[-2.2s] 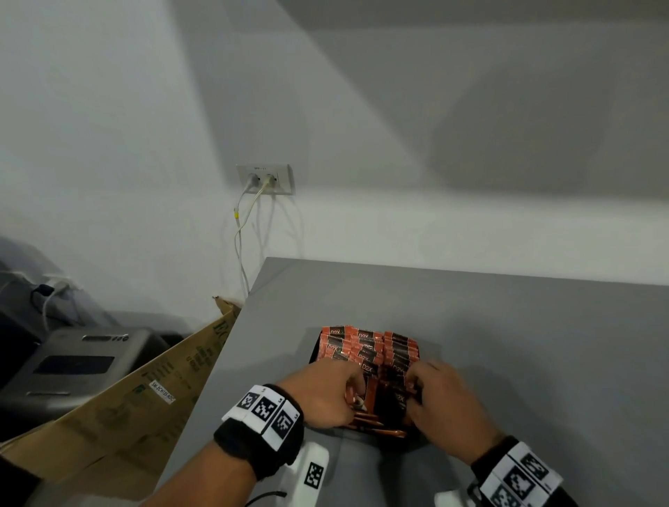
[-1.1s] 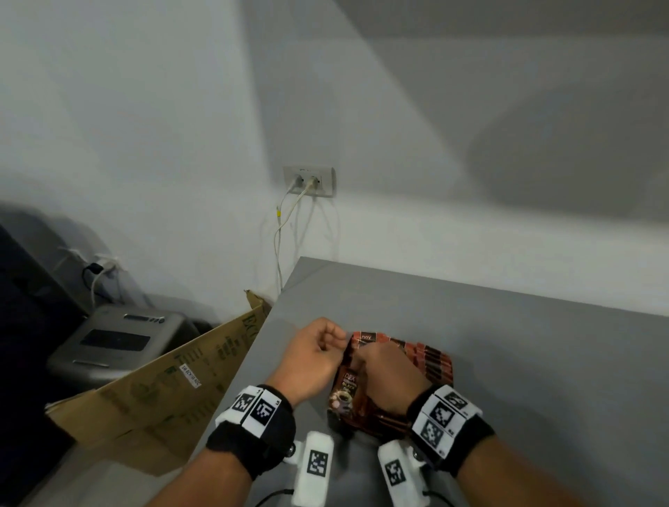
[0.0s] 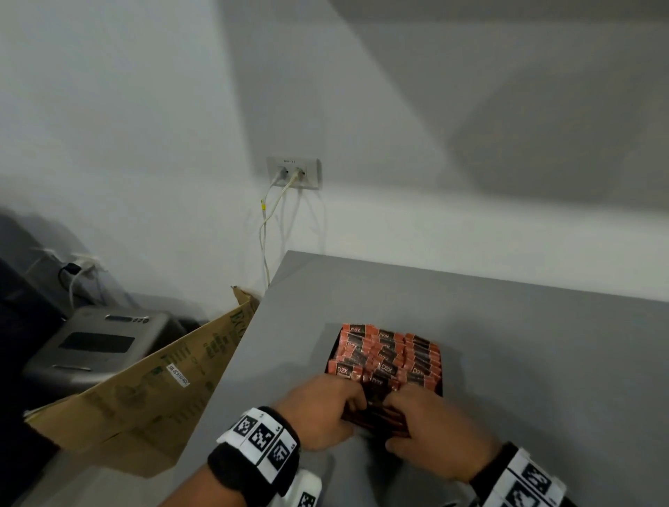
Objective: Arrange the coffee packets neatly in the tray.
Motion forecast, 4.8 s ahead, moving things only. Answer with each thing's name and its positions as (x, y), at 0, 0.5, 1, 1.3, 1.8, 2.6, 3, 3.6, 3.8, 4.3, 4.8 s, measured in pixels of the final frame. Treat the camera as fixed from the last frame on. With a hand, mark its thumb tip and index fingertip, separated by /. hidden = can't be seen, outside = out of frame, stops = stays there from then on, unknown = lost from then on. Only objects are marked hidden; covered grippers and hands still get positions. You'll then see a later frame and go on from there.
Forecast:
bunch of orange-and-black coffee packets: hidden (362, 414) (359, 383) (365, 339) (386, 333) (383, 340) (382, 351) (391, 352) (376, 339) (374, 347) (365, 343)
bunch of orange-and-black coffee packets: hidden (389, 411) (409, 389) (410, 356) hidden hidden hidden (438, 331) (435, 335) (422, 346) (419, 330)
left hand: (355, 423)/(366, 403) (350, 404)/(361, 404) (340, 375)/(348, 377) (354, 343)/(355, 339) (409, 332)/(419, 334) (406, 349)/(411, 331) (389, 347)/(398, 339) (397, 345)/(406, 321) (398, 342)/(395, 316) (395, 365)/(400, 323) (385, 342)/(396, 335)
right hand: (382, 442)/(378, 416) (395, 415)/(380, 409) (420, 393)/(410, 390) (421, 359)/(413, 347) (402, 334)/(400, 312) (382, 385)/(395, 339) (373, 382)/(388, 342) (430, 339)/(430, 324) (436, 350)/(431, 321) (421, 346)/(410, 339) (419, 330)/(407, 321)

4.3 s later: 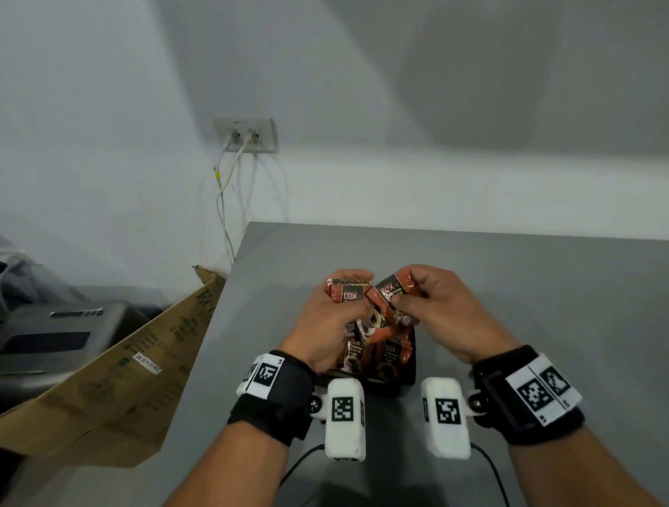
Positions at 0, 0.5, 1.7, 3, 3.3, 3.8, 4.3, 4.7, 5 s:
bunch of orange-and-black coffee packets: (350, 303) (341, 301) (338, 314) (339, 302) (331, 302) (327, 303) (341, 299) (352, 308) (356, 317)
bunch of orange-and-black coffee packets: (395, 296) (391, 282) (391, 290) (403, 286) (378, 308) (381, 308) (376, 297) hidden hidden
left hand: (372, 316)/(373, 278) (360, 298)/(371, 289) (348, 274)/(356, 288) (344, 304)/(344, 277) (357, 296)/(353, 285) (349, 304)/(342, 291) (336, 272)/(360, 277) (358, 290)/(374, 287) (366, 301)/(375, 297)
right hand: (395, 297)/(384, 290) (391, 282)/(380, 275) (389, 287)/(381, 285) (403, 282)/(390, 278) (373, 300)/(360, 298) (376, 302)/(363, 298) (373, 291)/(358, 288) (354, 299)/(365, 272) (351, 372)/(339, 271)

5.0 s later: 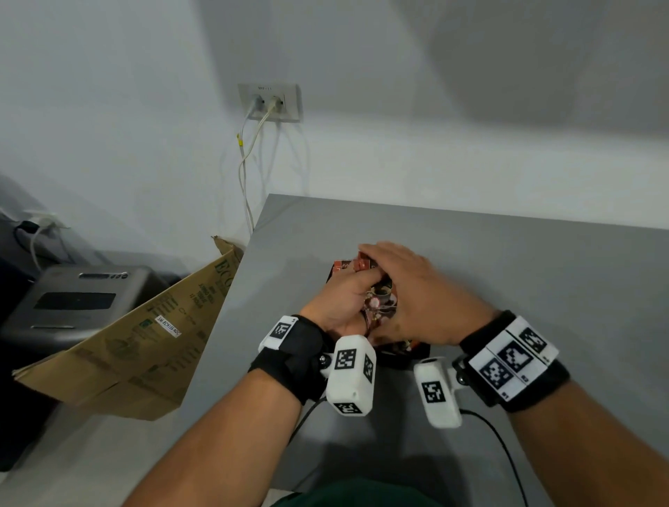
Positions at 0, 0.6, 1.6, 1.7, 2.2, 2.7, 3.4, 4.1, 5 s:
bunch of orange-and-black coffee packets: (375, 289) (371, 282) (335, 286) (338, 288) (361, 285) (302, 269) (310, 278) (337, 271) (359, 291)
left hand: (386, 274)/(396, 270) (386, 296)/(397, 271) (349, 284)/(352, 283) (351, 287)/(356, 285) (375, 299)/(376, 274) (317, 262)/(317, 256) (325, 273)/(327, 268) (357, 279)/(353, 256) (355, 307)/(375, 287)
right hand: (368, 340)/(361, 242) (371, 274)/(372, 232) (414, 327)/(404, 325) (415, 327)/(403, 325) (385, 280)/(384, 257) (356, 303)/(349, 301) (352, 323)/(348, 305) (383, 264)/(379, 261) (397, 317)/(384, 319)

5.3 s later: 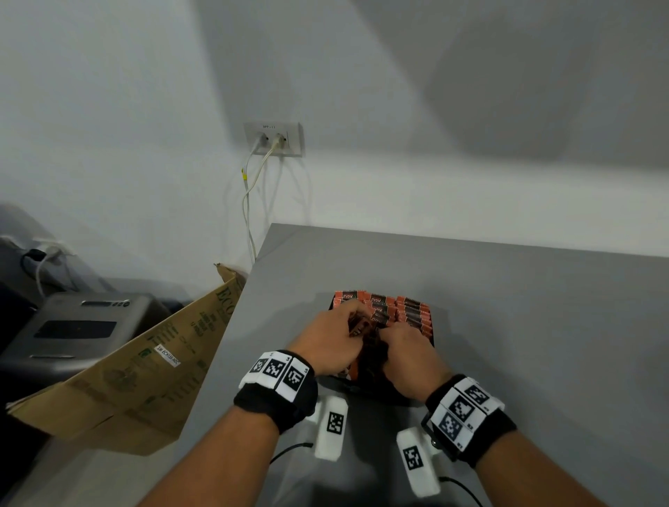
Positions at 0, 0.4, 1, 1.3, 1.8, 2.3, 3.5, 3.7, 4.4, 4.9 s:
bunch of orange-and-black coffee packets: (359, 323) (363, 314) (349, 328) (350, 327) (367, 309) (350, 323) (343, 323) (353, 338) (322, 315) (321, 322)
orange-and-black coffee packet: hidden hidden hidden hidden hidden hidden (406, 366) (408, 346) (371, 324) hidden
left hand: (357, 336)/(377, 315) (374, 335)/(377, 306) (352, 342)/(366, 316) (349, 336)/(363, 312) (380, 331)/(384, 308) (359, 331)/(371, 309) (353, 334)/(353, 306) (371, 348)/(365, 311) (325, 315)/(335, 302) (318, 320)/(324, 302)
right hand: (387, 356)/(376, 350) (386, 312)/(379, 302) (392, 356)/(381, 350) (382, 359)/(376, 352) (388, 307)/(382, 295) (421, 361)/(407, 360) (408, 371)/(398, 355) (392, 352)/(393, 330) (391, 326)/(387, 320) (351, 349)/(340, 343)

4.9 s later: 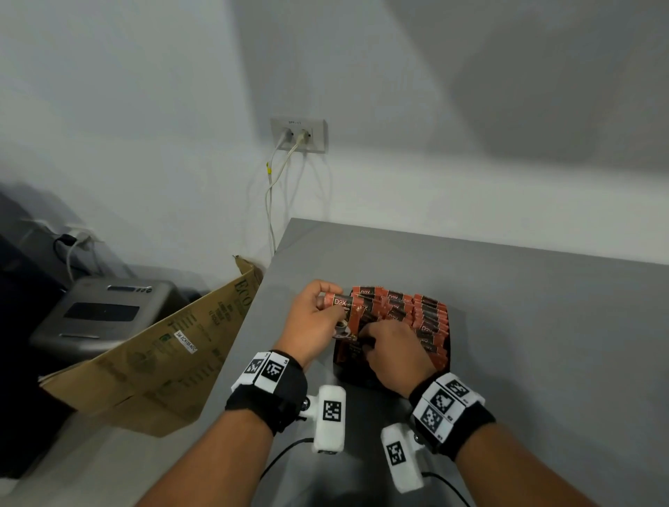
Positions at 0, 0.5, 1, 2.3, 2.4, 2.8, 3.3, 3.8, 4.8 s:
bunch of orange-and-black coffee packets: (340, 315) (358, 325) (362, 336) hidden hidden hidden hidden hidden hidden
left hand: (337, 312)/(343, 295) (358, 318)/(368, 306) (350, 341)/(370, 323) (367, 367)/(363, 338) (367, 364)/(364, 337) (367, 368)/(373, 319) (366, 339)/(366, 341) (387, 355)/(389, 336) (386, 319)/(378, 284)
right hand: (368, 343)/(356, 337) (407, 336)/(402, 325) (395, 359)/(391, 340) (416, 377)/(418, 333) (418, 375)/(418, 331) (414, 375)/(419, 326) (424, 354)/(415, 348) (415, 373)/(404, 342) (403, 323)/(413, 292)

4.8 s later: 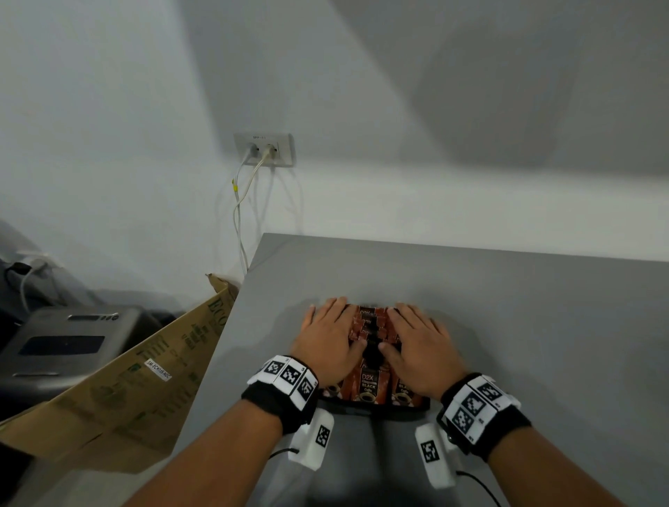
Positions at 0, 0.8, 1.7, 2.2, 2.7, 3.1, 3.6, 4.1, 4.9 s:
left hand: (363, 335)/(354, 299) (344, 340)/(351, 309) (341, 343)/(343, 337) (351, 356)/(360, 341) (340, 357)/(355, 343) (340, 366)/(348, 352) (316, 351)/(334, 339) (336, 372)/(338, 357) (324, 337)/(337, 323)
right hand: (380, 338)/(388, 305) (380, 347)/(373, 323) (402, 349)/(391, 332) (390, 358)/(383, 349) (372, 369)/(365, 363) (369, 373)/(364, 371) (415, 358)/(401, 341) (401, 382)/(396, 366) (432, 345)/(428, 345)

